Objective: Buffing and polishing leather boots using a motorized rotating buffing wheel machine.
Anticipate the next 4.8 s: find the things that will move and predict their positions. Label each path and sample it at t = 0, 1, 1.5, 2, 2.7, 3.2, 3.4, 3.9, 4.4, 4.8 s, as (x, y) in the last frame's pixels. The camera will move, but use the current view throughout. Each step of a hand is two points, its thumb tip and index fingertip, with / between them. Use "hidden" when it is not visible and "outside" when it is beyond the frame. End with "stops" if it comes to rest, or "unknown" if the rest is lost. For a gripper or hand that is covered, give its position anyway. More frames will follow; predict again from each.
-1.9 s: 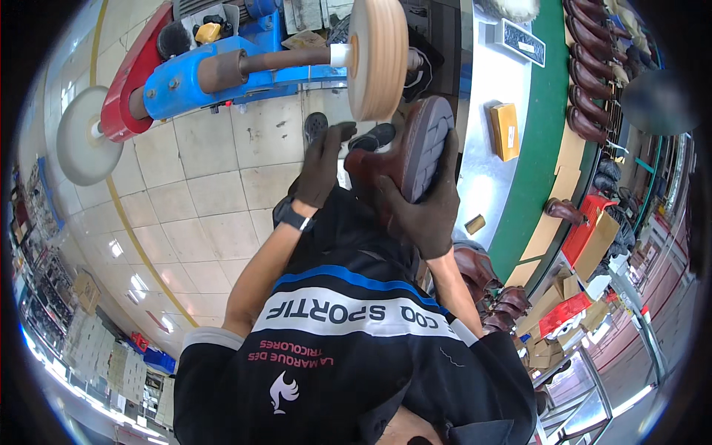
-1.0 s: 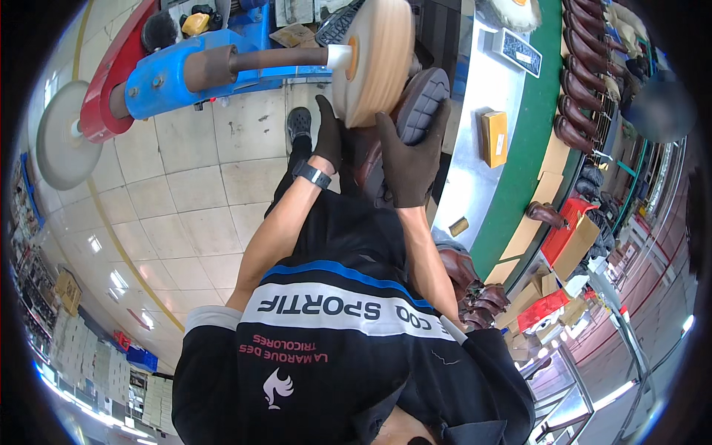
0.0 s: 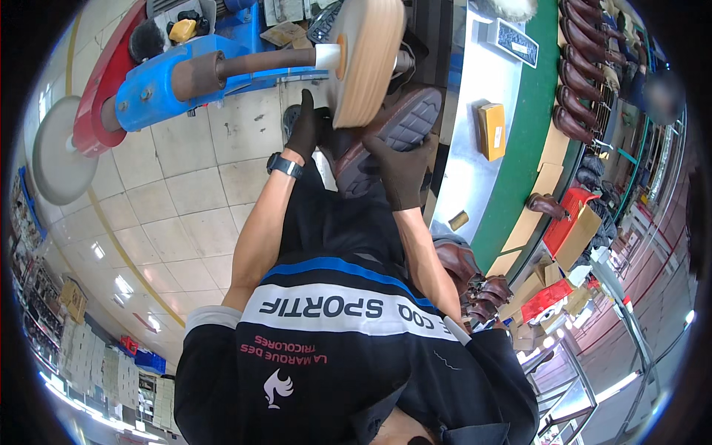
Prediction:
brown leather ankle boot: (380, 142) (363, 158) (373, 193) (363, 156) (374, 168) (379, 166) (374, 166) (378, 178) (365, 184) (376, 191)
left hand: (304, 90)/(338, 110) (301, 90)/(324, 106) (330, 171)/(340, 166) (291, 121)/(305, 120) (300, 113)/(324, 113) (310, 104)/(345, 112) (300, 106)/(333, 114) (318, 87)/(351, 99) (315, 95)/(350, 109) (316, 101)/(362, 117)
right hand: (371, 141)/(414, 126) (378, 150)/(396, 141) (426, 203)/(441, 158) (405, 165)/(399, 136) (417, 178)/(415, 156) (426, 178)/(425, 156) (421, 180)/(421, 160) (415, 211)/(406, 189) (376, 220)/(378, 163) (381, 230)/(385, 183)

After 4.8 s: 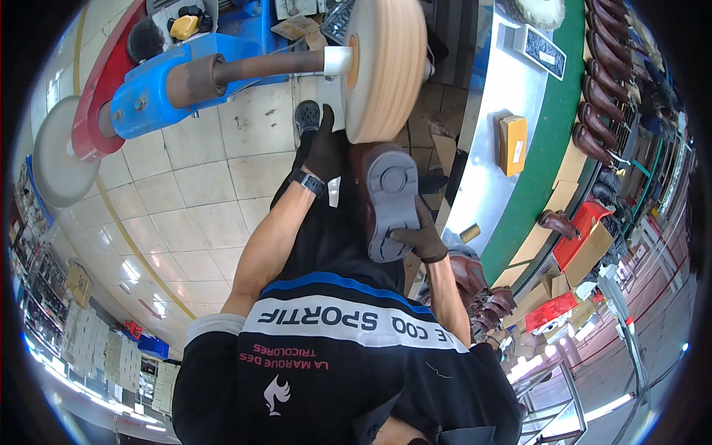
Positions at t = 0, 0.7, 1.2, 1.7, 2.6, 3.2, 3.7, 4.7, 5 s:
brown leather ankle boot: (386, 200) (373, 195) (372, 185) (367, 222) (334, 172) (343, 159) (355, 168) (372, 181) (359, 166)
left hand: (326, 102)/(375, 119) (321, 87)/(356, 93) (355, 101)/(356, 85) (357, 154)/(370, 146) (266, 164)/(279, 162) (274, 120)/(287, 126) (300, 114)/(296, 121) (352, 188)/(302, 156) (361, 130)/(311, 99)
right hand: (390, 241)/(396, 191) (366, 233)/(378, 185) (370, 217)/(366, 185) (405, 227)/(407, 174) (375, 165)/(383, 136) (386, 163)/(395, 143) (406, 184)/(408, 171) (406, 194)/(389, 179) (393, 168)/(359, 169)

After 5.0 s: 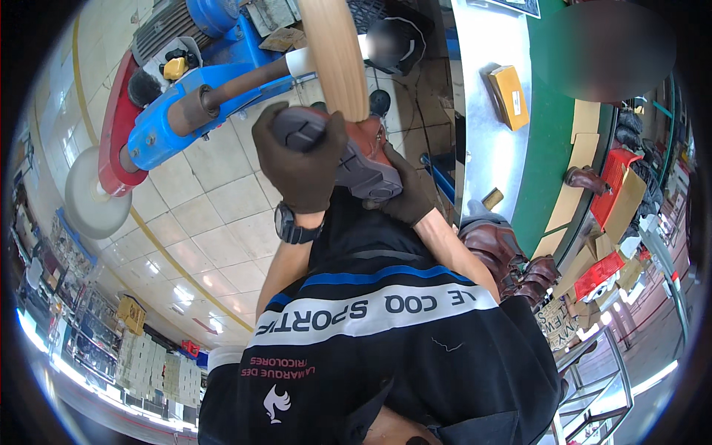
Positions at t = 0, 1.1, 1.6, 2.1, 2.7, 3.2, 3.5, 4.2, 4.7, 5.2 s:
brown leather ankle boot: (352, 154) (408, 148) (406, 114) (390, 130) (385, 136) (392, 137) (473, 177) (512, 187) (518, 263) (488, 177)
left hand: (337, 120)/(284, 106) (355, 170)/(355, 152) (323, 98)/(364, 108) (302, 100)/(357, 122) (306, 93)/(360, 122) (301, 100)/(362, 102) (376, 214)/(407, 200) (521, 182)/(546, 172) (545, 215)/(552, 213) (411, 180)/(406, 148)
right hand: (390, 149)/(361, 157) (383, 181)/(459, 124) (359, 147)/(450, 100) (365, 139)/(451, 107) (384, 124)/(453, 107) (403, 115)/(459, 107) (496, 195)/(498, 172) (500, 216)/(504, 176) (502, 196)/(505, 150) (500, 213)/(493, 174)

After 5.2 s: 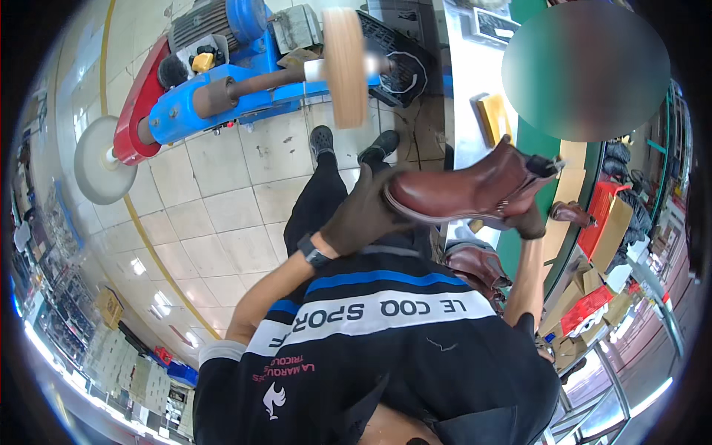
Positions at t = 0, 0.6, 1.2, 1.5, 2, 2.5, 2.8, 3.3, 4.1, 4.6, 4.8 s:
brown leather ankle boot: (473, 191) (371, 154) (369, 201) (351, 161) (355, 181) (472, 230) (550, 260) (573, 230) (567, 242) (571, 203) (574, 201)
left hand: (399, 178)/(398, 157) (315, 96)/(355, 103) (319, 123)/(364, 137) (326, 118)/(359, 125) (340, 119)/(365, 123) (465, 159)/(482, 159) (536, 161)/(545, 182) (541, 220)/(560, 190) (450, 157)/(457, 148) (436, 161)/(446, 149) (412, 156)/(414, 144)
right hand: (485, 233)/(480, 197) (351, 181)/(359, 166) (376, 238)/(380, 213) (362, 196)/(374, 144) (369, 224)/(378, 172) (492, 262)/(491, 252) (513, 270)/(536, 254) (547, 236)/(556, 237) (564, 233)/(562, 238) (567, 184)/(564, 194) (563, 158)/(569, 176)

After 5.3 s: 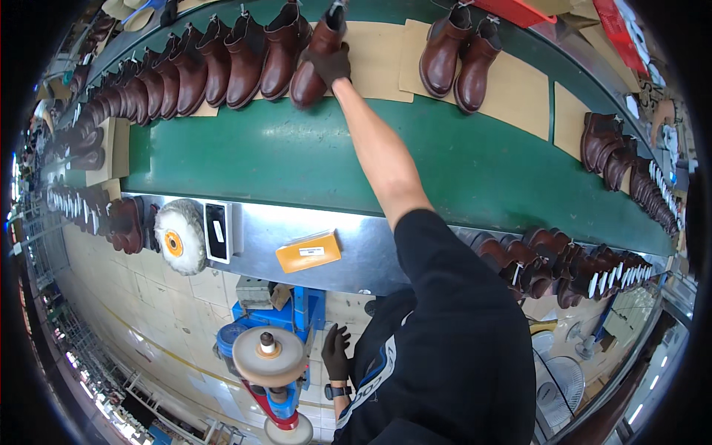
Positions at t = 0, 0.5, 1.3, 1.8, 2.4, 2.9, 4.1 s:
brown leather ankle boot: (318, 60) (305, 328) (352, 331) (342, 341) (343, 337) (344, 351) (335, 349)
left hand: (338, 336)/(336, 325) (299, 342)/(305, 308) (323, 321)/(329, 303) (301, 336)/(307, 311) (315, 324)/(323, 305) (304, 339)/(307, 328) (331, 323)/(330, 315)
right hand: (300, 61)/(328, 45) (344, 341)/(288, 293) (350, 357)/(349, 344) (355, 358)/(352, 352) (356, 359)/(342, 342) (369, 365)/(349, 346) (340, 360)/(318, 345)

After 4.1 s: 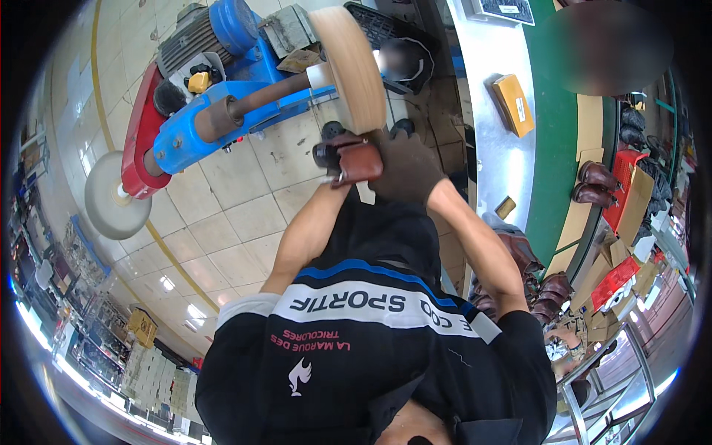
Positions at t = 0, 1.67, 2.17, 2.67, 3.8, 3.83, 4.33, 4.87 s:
brown leather ankle boot: (354, 159) (405, 178) (414, 202) (424, 225) (447, 168) (446, 167) (416, 192) (378, 181)
left hand: (351, 135)/(368, 130) (386, 147)/(385, 128) (344, 135)/(385, 133) (444, 175)/(460, 159) (417, 210)/(411, 179) (417, 213)/(412, 181) (377, 171)/(419, 179) (351, 177)/(379, 195)
right hand: (374, 176)/(378, 135) (407, 225)/(403, 217) (417, 264)/(418, 247) (461, 213)/(435, 165) (466, 193)/(453, 158) (462, 196)/(450, 160) (450, 192)/(455, 171) (424, 151)/(402, 161)

